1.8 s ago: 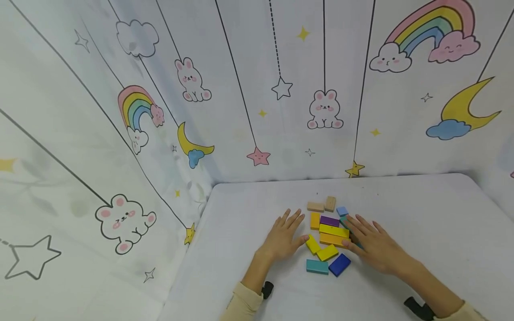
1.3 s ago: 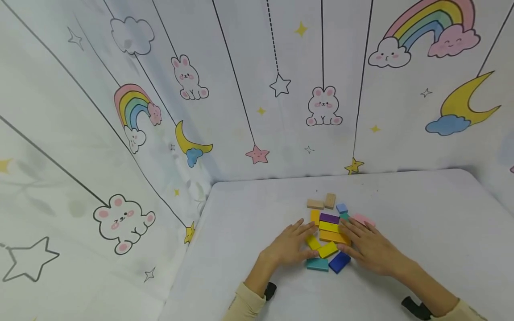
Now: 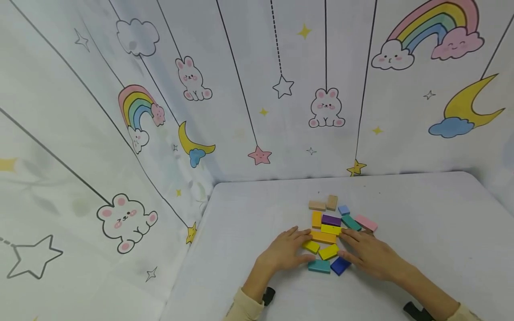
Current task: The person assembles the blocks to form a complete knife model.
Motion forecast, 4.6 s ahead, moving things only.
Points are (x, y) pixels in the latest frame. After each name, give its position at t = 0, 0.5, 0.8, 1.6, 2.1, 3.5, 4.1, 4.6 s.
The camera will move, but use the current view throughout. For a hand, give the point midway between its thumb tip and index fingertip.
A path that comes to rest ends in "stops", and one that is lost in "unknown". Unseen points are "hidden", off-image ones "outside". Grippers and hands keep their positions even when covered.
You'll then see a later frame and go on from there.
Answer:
long orange block: (323, 237) (310, 235) (303, 232) (296, 230) (290, 228) (273, 221) (268, 216) (269, 213)
long yellow block: (333, 230) (332, 231) (330, 234) (320, 233) (311, 230) (293, 222) (288, 217) (289, 214)
short orange block: (316, 219) (316, 219) (316, 219) (316, 219) (316, 219) (314, 212) stops
left hand: (316, 248) (305, 243) (298, 241) (293, 241) (287, 239) (277, 232) (272, 226) (275, 221)
right hand: (341, 246) (340, 248) (340, 250) (329, 248) (320, 245) (299, 238) (293, 231) (294, 228)

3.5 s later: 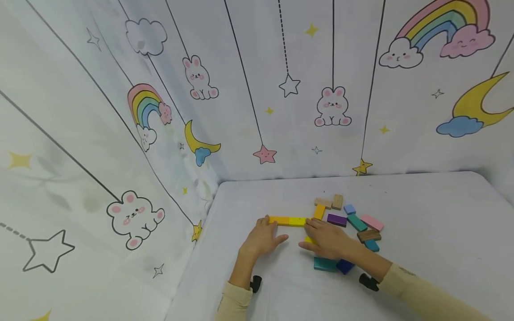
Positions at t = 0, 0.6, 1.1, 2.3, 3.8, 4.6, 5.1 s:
long orange block: (279, 220) (274, 215) (275, 212) (282, 208) stops
long yellow block: (299, 221) (294, 216) (294, 213) (301, 209) stops
left hand: (283, 231) (278, 225) (280, 220) (287, 218) (299, 220) stops
right hand: (304, 237) (298, 230) (299, 227) (308, 222) (323, 222) (327, 225) (327, 223)

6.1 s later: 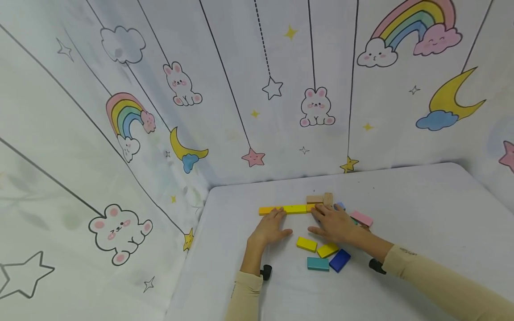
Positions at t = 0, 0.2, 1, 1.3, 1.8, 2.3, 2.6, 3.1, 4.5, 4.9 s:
purple block: hidden hidden hidden (323, 218) (325, 217) (328, 216) (331, 214) (330, 210) stops
right hand: (313, 220) (312, 221) (313, 218) (318, 219) (325, 230) (330, 231) (332, 228) (331, 225) (329, 220) (329, 220)

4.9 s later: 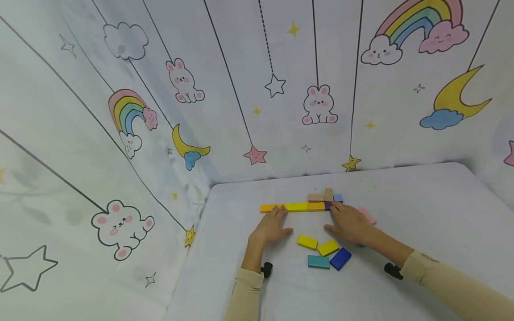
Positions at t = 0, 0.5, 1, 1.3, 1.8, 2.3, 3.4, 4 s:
plain light wooden block: (328, 194) (328, 194) (328, 194) (328, 194) (330, 194) (333, 193) (341, 194) (348, 196)
right hand: (330, 219) (330, 208) (331, 205) (332, 204) (336, 204) (339, 204) (344, 205) (349, 210)

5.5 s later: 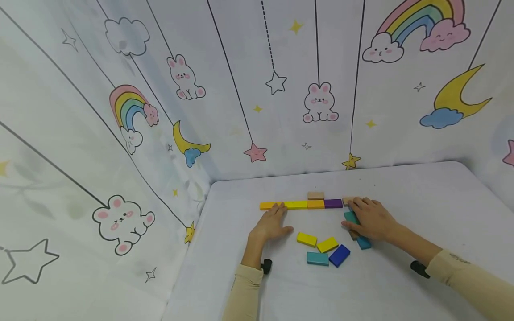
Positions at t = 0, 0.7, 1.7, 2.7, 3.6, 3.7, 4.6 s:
right hand: (348, 215) (347, 214) (348, 215) (347, 214) (335, 220) (331, 222) (305, 251)

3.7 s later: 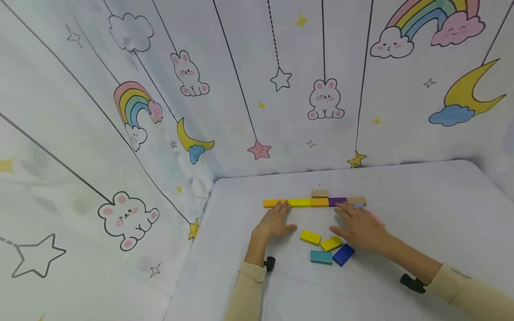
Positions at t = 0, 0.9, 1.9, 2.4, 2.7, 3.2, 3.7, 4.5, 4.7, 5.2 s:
short yellow block: (310, 237) (307, 235) (311, 233) (312, 226) (311, 224) (311, 217) (310, 214) (308, 212) stops
right hand: (335, 221) (309, 249) (307, 257) (308, 248) (310, 244) (310, 237) (309, 232) (308, 229) unknown

